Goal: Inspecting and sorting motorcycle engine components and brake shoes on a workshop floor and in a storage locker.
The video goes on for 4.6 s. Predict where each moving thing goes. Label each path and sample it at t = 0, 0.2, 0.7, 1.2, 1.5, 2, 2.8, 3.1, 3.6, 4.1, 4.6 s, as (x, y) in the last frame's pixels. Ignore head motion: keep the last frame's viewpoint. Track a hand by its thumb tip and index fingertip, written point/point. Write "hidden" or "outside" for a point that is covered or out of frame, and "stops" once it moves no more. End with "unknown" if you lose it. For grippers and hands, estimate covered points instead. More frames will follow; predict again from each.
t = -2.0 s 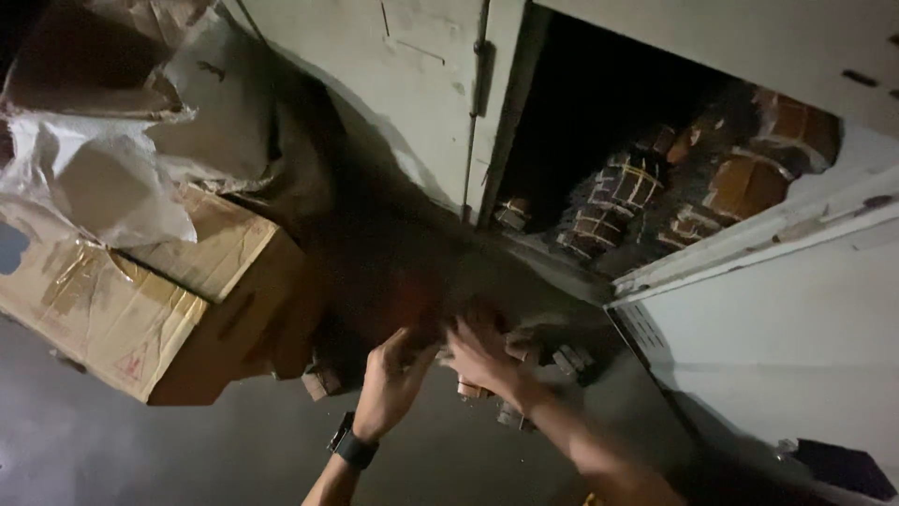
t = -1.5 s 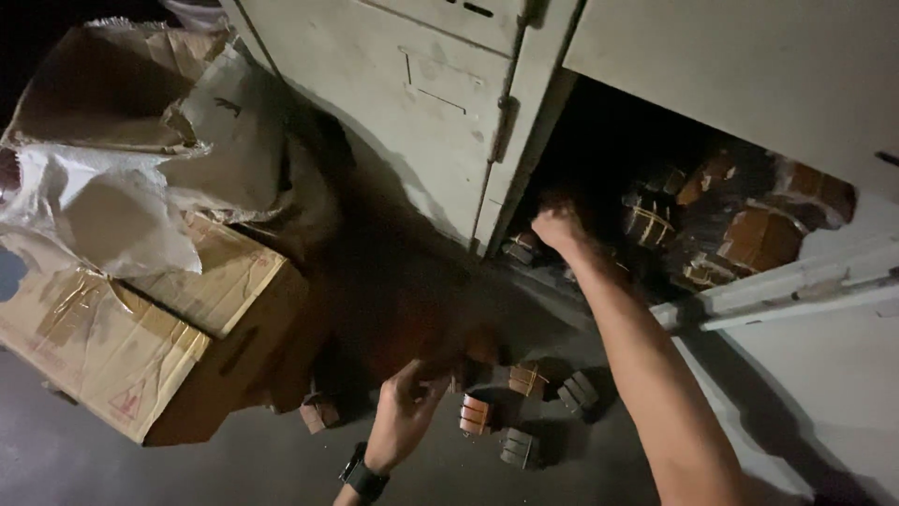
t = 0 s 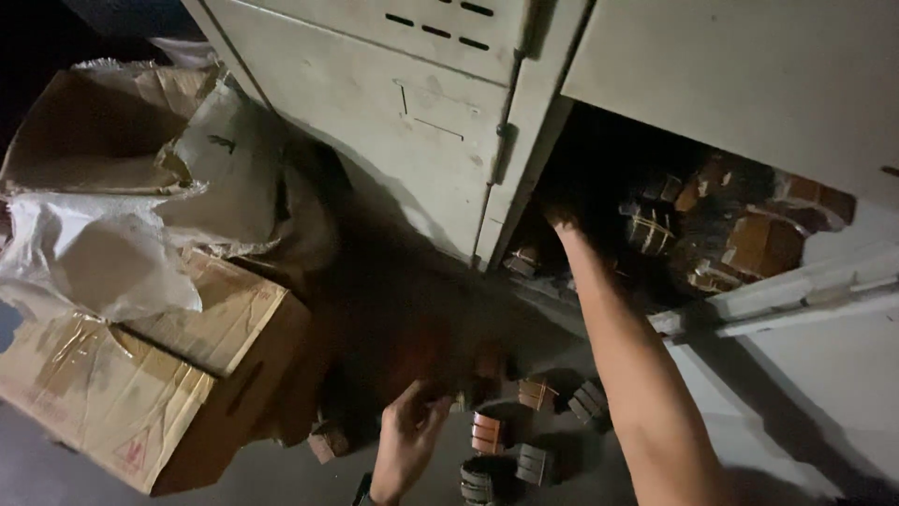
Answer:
tan and black brake shoe bundle: hidden hidden (581, 237) (518, 402) (508, 416) (503, 437) (506, 443) (489, 399) (424, 462) (441, 451) (442, 455)
left hand: (444, 398)/(447, 386) (442, 393)/(445, 385) (445, 398)/(447, 386) (511, 418)/(491, 352) (494, 429)/(481, 364) (504, 442)/(478, 388) (476, 457)/(497, 390) (473, 416)/(471, 364) (431, 480)/(430, 457) (454, 460)/(440, 418) (452, 460)/(434, 411)
right hand: (541, 206)/(556, 192) (546, 202)/(564, 189) (557, 229)/(574, 216) (561, 391)/(537, 388) (591, 397)/(574, 425) (543, 411)/(526, 386) (549, 405)/(504, 413) (540, 382)/(502, 385) (543, 405)/(539, 404) (539, 411)/(540, 410) (554, 402)/(554, 402)

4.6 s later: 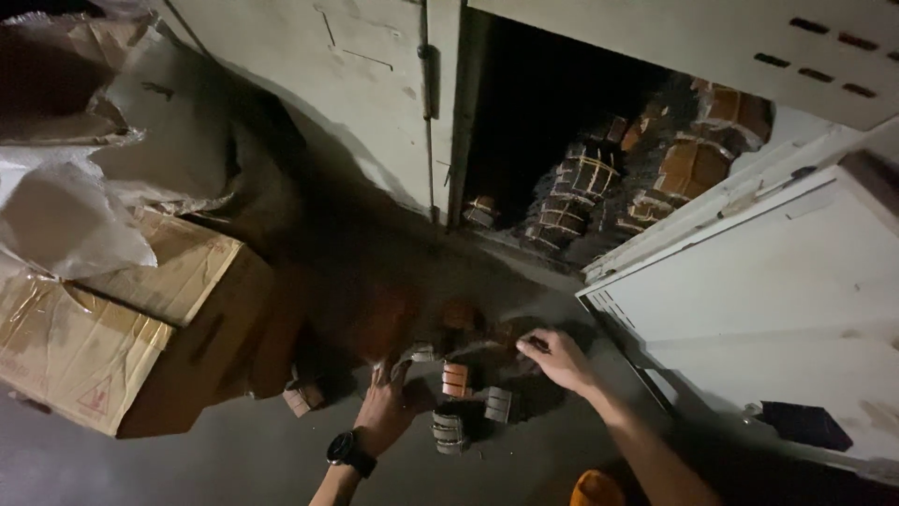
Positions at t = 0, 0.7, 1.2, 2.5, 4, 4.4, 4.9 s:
tan and black brake shoe bundle: (413, 395) (399, 394) (408, 434) (408, 434) hidden hidden hidden
pinkish-brown brake shoe bundle: (303, 396) (303, 396) (306, 395) (438, 365) (549, 150) (538, 154) hidden
left hand: (425, 402)/(407, 359) (408, 427)/(402, 395) (352, 418)/(349, 398) (455, 392)/(435, 326) (440, 387)/(439, 361) (442, 390)/(441, 364) (447, 380)/(445, 355)
right hand: (521, 344)/(523, 346) (553, 342)/(566, 337) (511, 349)/(512, 343) (471, 389)/(462, 326) (532, 158)/(543, 145) (531, 168)/(540, 161) (509, 306)/(508, 293)

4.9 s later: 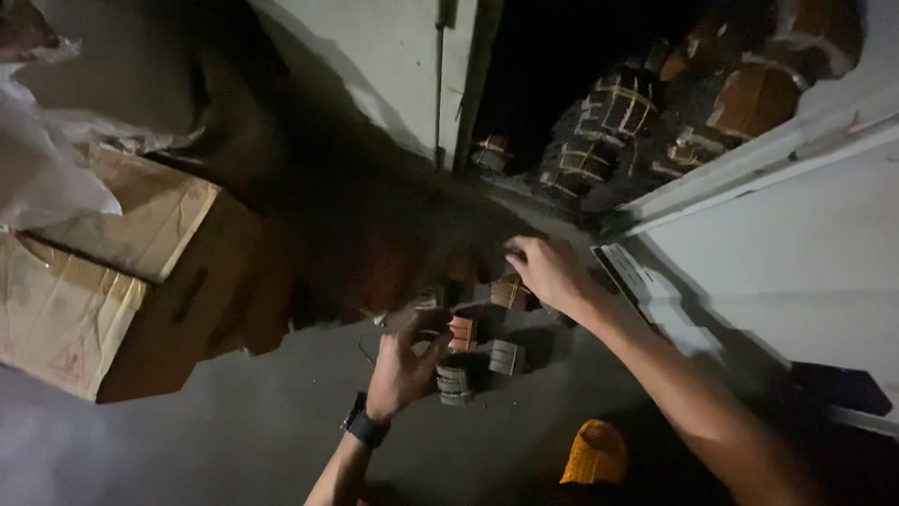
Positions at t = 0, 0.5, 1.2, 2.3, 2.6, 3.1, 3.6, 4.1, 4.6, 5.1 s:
grey brake shoe bundle: (504, 357) (504, 357) (537, 302) (523, 129) (505, 133) (493, 149) stops
dark grey brake shoe bundle: (559, 300) (559, 300) (559, 300) (559, 300) (559, 300) (559, 300) (567, 300) (574, 200) (538, 97) (542, 101)
left hand: (446, 336)/(445, 310) (439, 341)/(437, 317) (446, 342)/(445, 318) (442, 342)/(443, 321) (438, 340)/(440, 320) (430, 343)/(434, 322) (443, 341)/(443, 318) (439, 345)/(442, 324) stops
right hand: (512, 258)/(511, 244) (502, 338)/(497, 308) (536, 320)/(531, 304) (514, 155)/(545, 102) (495, 141)/(527, 109) (507, 159)/(527, 124) (555, 312)/(564, 304) (550, 233)/(561, 177) (530, 117)/(538, 119) (529, 121)/(538, 125)

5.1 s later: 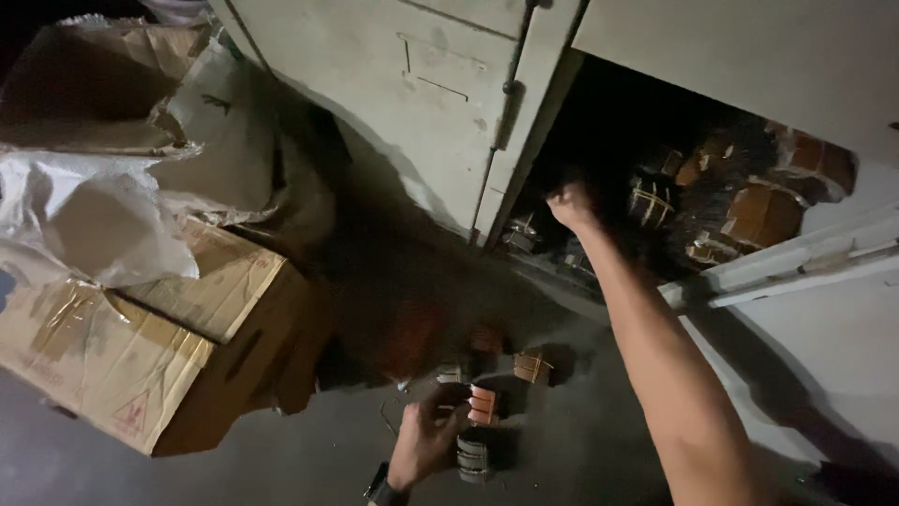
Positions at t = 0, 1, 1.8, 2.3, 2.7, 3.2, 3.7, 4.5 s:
grey ribbed brake shoe bundle: (473, 460) (479, 446) (491, 446) (513, 421) (601, 371) (508, 422) (458, 394) (444, 393)
left hand: (465, 408)/(467, 390) (461, 413)/(462, 390) (470, 420)/(470, 408) (497, 448)/(493, 397) (486, 415)/(492, 414) (499, 414)/(514, 406) (473, 401)/(472, 392) (459, 399)/(448, 391)
right hand: (552, 198)/(559, 202) (477, 468)/(476, 427) (494, 451)/(494, 423) (530, 406)/(518, 388) (572, 364)/(596, 346) (519, 436)/(513, 392) (542, 383)/(551, 367) (530, 379)/(525, 380)

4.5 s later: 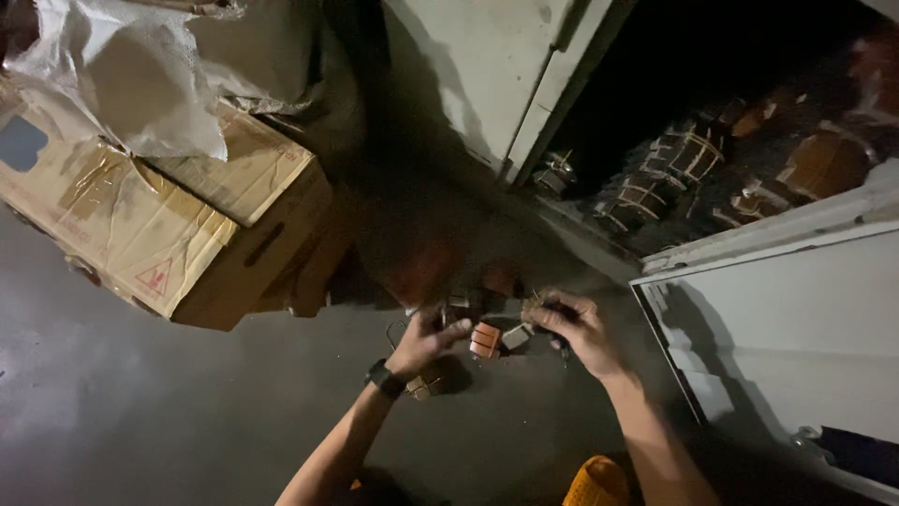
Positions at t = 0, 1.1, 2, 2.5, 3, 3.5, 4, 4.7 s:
grey ribbed brake shoe bundle: (452, 315) (443, 307) (388, 297) (372, 269) (422, 292) (407, 302) (418, 310) (362, 302)
small clear plastic bag: hidden hidden hidden hidden (476, 234) (444, 238) (455, 247) (406, 190)
left hand: (463, 329)/(453, 322) (468, 307)/(467, 314) (413, 297)/(412, 301) (398, 270)/(374, 247) (437, 303)/(432, 276) (426, 306)/(420, 293) (435, 314)/(428, 298) (395, 305)/(379, 303)
right hand: (539, 312)/(534, 314) (565, 305)/(570, 295) (471, 293)/(468, 281) (413, 219)/(411, 217) (458, 280)/(457, 282) (431, 258)/(430, 253) (434, 267)/(438, 265) (451, 227)/(454, 217)

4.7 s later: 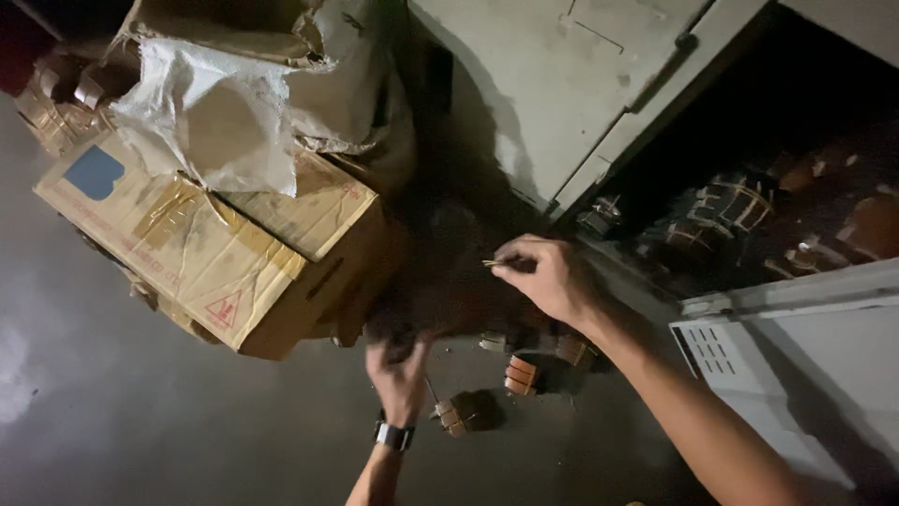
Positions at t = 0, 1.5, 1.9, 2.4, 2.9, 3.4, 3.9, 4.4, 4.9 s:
grey ribbed brake shoe bundle: (398, 342) (583, 412) (503, 341) (491, 322) (511, 354) (506, 351) (536, 451) (515, 396) (550, 393)
rubber band: (492, 263) (548, 394) (499, 368) (499, 337) (519, 361) (511, 356) (541, 439) hidden hidden
left hand: (430, 345)/(414, 342) (573, 443)/(583, 413) (494, 319)/(490, 322) (507, 338)/(504, 320) (506, 360)/(513, 354) (520, 357)/(514, 347) (530, 483)/(540, 420) (520, 409)/(527, 386) (554, 397)/(559, 372)
right hand: (496, 274)/(498, 264) (543, 334)/(541, 339) (512, 357)/(501, 362) (564, 328)/(508, 322) (537, 426)/(529, 384) (532, 423)/(520, 378) (538, 411)/(535, 408) (542, 419)/(513, 382) (558, 437)/(555, 364)

